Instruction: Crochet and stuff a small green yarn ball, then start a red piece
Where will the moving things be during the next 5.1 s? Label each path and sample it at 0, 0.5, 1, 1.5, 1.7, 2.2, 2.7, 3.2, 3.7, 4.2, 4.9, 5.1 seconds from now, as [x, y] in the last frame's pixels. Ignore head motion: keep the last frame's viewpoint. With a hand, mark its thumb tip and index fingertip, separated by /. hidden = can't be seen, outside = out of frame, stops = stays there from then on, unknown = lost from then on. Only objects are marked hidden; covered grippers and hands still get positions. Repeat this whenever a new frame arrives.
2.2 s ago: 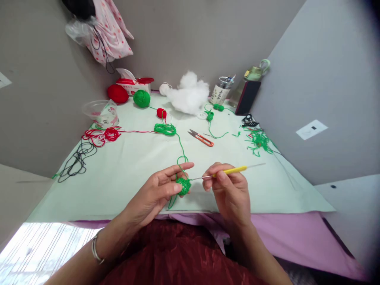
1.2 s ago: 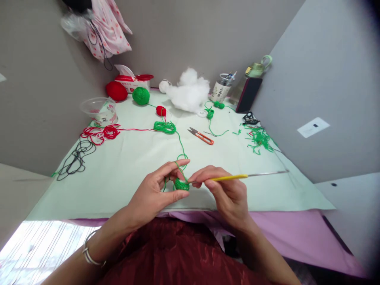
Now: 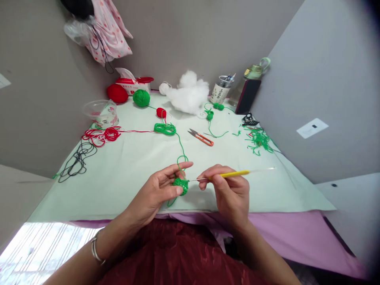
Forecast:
small green crochet ball: [181, 187] [187, 185] [186, 189] [188, 187] [186, 190] [183, 189] [180, 188] [181, 179] [184, 182] [182, 188] [187, 188] [190, 189]
yellow-handled crochet hook: [232, 174] [219, 197] [226, 177] [221, 179] [217, 174] [218, 170] [220, 179] [204, 223] [203, 222] [231, 186] [218, 194] [222, 189]
left hand: [188, 188]/[192, 163] [189, 182]/[193, 164] [189, 190]/[194, 168] [192, 189]/[185, 156] [193, 195]/[193, 164] [190, 193]/[187, 160] [185, 191]/[187, 161] [182, 179]/[180, 159] [186, 180]/[182, 158] [187, 187]/[185, 159] [187, 183]/[192, 166] [190, 187]/[192, 166]
right hand: [213, 174]/[205, 175] [196, 185]/[189, 178] [205, 178]/[196, 180] [201, 177]/[194, 177] [199, 176]/[193, 177] [203, 174]/[195, 178] [200, 181]/[190, 183] [189, 193]/[181, 190] [192, 194]/[178, 191] [209, 182]/[201, 181] [194, 183]/[187, 179] [198, 181]/[189, 179]

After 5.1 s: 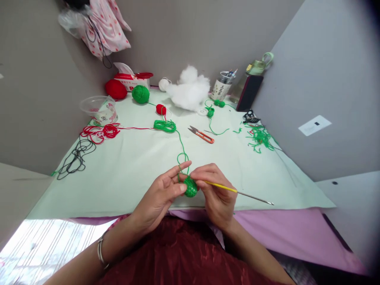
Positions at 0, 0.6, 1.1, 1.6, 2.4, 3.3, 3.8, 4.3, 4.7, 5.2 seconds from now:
small green crochet ball: [190, 187] [190, 186] [187, 183] [185, 183] [184, 182] [186, 181] [189, 187] [186, 186] [184, 185] [188, 188]
yellow-handled crochet hook: [223, 187] [221, 181] [221, 188] [219, 190] [221, 191] [220, 172] [218, 168] [221, 164] [229, 180] [228, 199]
left hand: [191, 185]/[192, 163] [189, 183]/[190, 160] [187, 179]/[188, 161] [187, 180]/[179, 149] [183, 175]/[186, 158] [193, 186]/[185, 152] [196, 193]/[194, 163] [195, 191]/[189, 157] [191, 191]/[188, 158] [188, 182]/[189, 160]
right hand: [198, 178]/[190, 177] [197, 176]/[190, 175] [194, 179]/[188, 176] [194, 184]/[188, 178] [195, 181]/[190, 175] [200, 171]/[191, 172] [204, 168]/[196, 171] [209, 167]/[199, 171] [207, 180]/[195, 178] [203, 190]/[195, 183]

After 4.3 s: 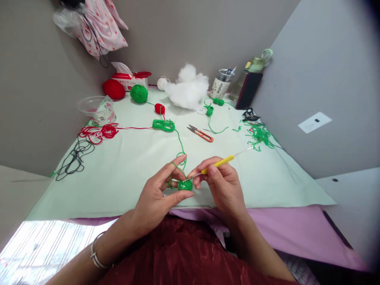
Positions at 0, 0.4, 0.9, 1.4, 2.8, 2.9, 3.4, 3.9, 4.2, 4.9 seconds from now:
yellow-handled crochet hook: [220, 163] [228, 179] [227, 198] [224, 182] [223, 166] [227, 168] [215, 213] [231, 189] [227, 167] [220, 173]
left hand: [194, 190]/[188, 156] [190, 190]/[186, 157] [187, 181]/[188, 159] [189, 183]/[185, 156] [191, 191]/[193, 163] [189, 190]/[192, 163] [188, 179]/[189, 160] [187, 181]/[189, 158] [185, 181]/[187, 156] [189, 189]/[188, 157]
right hand: [207, 166]/[198, 171] [206, 179]/[193, 178] [202, 190]/[194, 183] [199, 178]/[190, 174] [212, 167]/[200, 175] [212, 170]/[199, 174] [194, 188]/[186, 184] [205, 183]/[197, 179] [215, 165]/[206, 170] [204, 173]/[195, 174]

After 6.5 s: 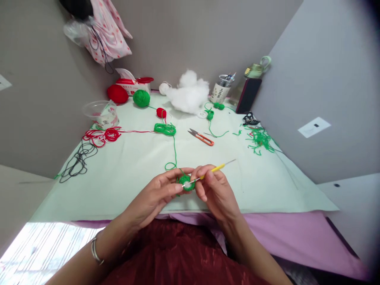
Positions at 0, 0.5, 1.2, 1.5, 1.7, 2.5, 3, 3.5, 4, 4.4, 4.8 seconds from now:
small green crochet ball: [187, 183] [182, 186] [182, 172] [186, 164] [184, 163] [184, 171] [183, 168] [186, 171] stops
yellow-handled crochet hook: [213, 170] [207, 171] [221, 165] [226, 150] [228, 150] [244, 158] [225, 209] [232, 155] [238, 150] [234, 189] [213, 206]
left hand: [187, 185]/[195, 171] [191, 178]/[196, 172] [188, 167]/[194, 148] [194, 164]/[194, 147] [191, 168]/[187, 144] [190, 171]/[186, 141] [191, 172]/[184, 144] [190, 177]/[186, 145] [190, 178]/[187, 147] [189, 175]/[187, 150] [189, 169]/[189, 149]
right hand: [207, 170]/[198, 178] [196, 173]/[188, 183] [200, 163]/[188, 167] [214, 144]/[203, 149] [213, 145]/[203, 150] [221, 159]/[206, 163] [197, 183]/[186, 179] [217, 154]/[200, 159] [225, 150]/[210, 160] [204, 179]/[193, 173] [194, 180]/[186, 173]

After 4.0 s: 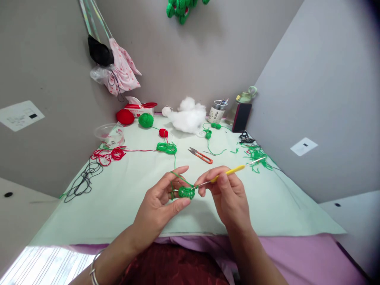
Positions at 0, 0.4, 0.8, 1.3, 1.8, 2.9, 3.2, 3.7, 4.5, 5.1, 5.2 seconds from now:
yellow-handled crochet hook: [230, 172] [228, 209] [211, 226] [220, 182] [225, 188] [235, 189] [226, 184] [227, 182] [202, 237] [228, 182] [227, 187]
left hand: [189, 197]/[187, 168] [189, 194]/[186, 170] [189, 189]/[188, 169] [187, 193]/[188, 167] [190, 199]/[188, 167] [182, 190]/[193, 172] [188, 196]/[194, 175] [193, 205]/[193, 178] [185, 192]/[186, 175] [192, 202]/[191, 175] [195, 199]/[188, 170]
right hand: [219, 172]/[207, 180] [202, 199]/[191, 193] [194, 199]/[185, 193] [211, 182]/[200, 185] [200, 188]/[191, 191] [214, 186]/[205, 185] [212, 183]/[203, 188] [212, 184]/[200, 188] [192, 204]/[178, 200] [215, 182]/[207, 190] [207, 188]/[198, 191]

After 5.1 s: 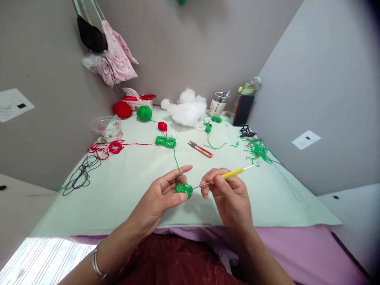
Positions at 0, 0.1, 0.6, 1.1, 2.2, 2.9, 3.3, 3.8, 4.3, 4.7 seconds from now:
small green crochet ball: [184, 191] [188, 189] [187, 192] [188, 191] [184, 194] [184, 193] [193, 201] [186, 194] [190, 196] [182, 191]
yellow-handled crochet hook: [229, 175] [228, 180] [233, 176] [223, 185] [226, 196] [235, 189] [228, 181] [241, 185] [231, 188] [218, 180]
left hand: [191, 195]/[190, 168] [194, 192]/[187, 163] [184, 185]/[194, 170] [195, 196]/[189, 166] [195, 198]/[187, 167] [192, 196]/[190, 168] [195, 198]/[197, 174] [184, 184]/[195, 174] [200, 206]/[196, 173] [195, 199]/[189, 169]
right hand: [216, 175]/[207, 183] [207, 180]/[198, 183] [218, 175]/[211, 180] [201, 184]/[192, 183] [200, 194]/[190, 195] [212, 185]/[202, 187] [213, 186]/[202, 192] [220, 181]/[211, 183] [206, 186]/[196, 187] [199, 181]/[191, 185]

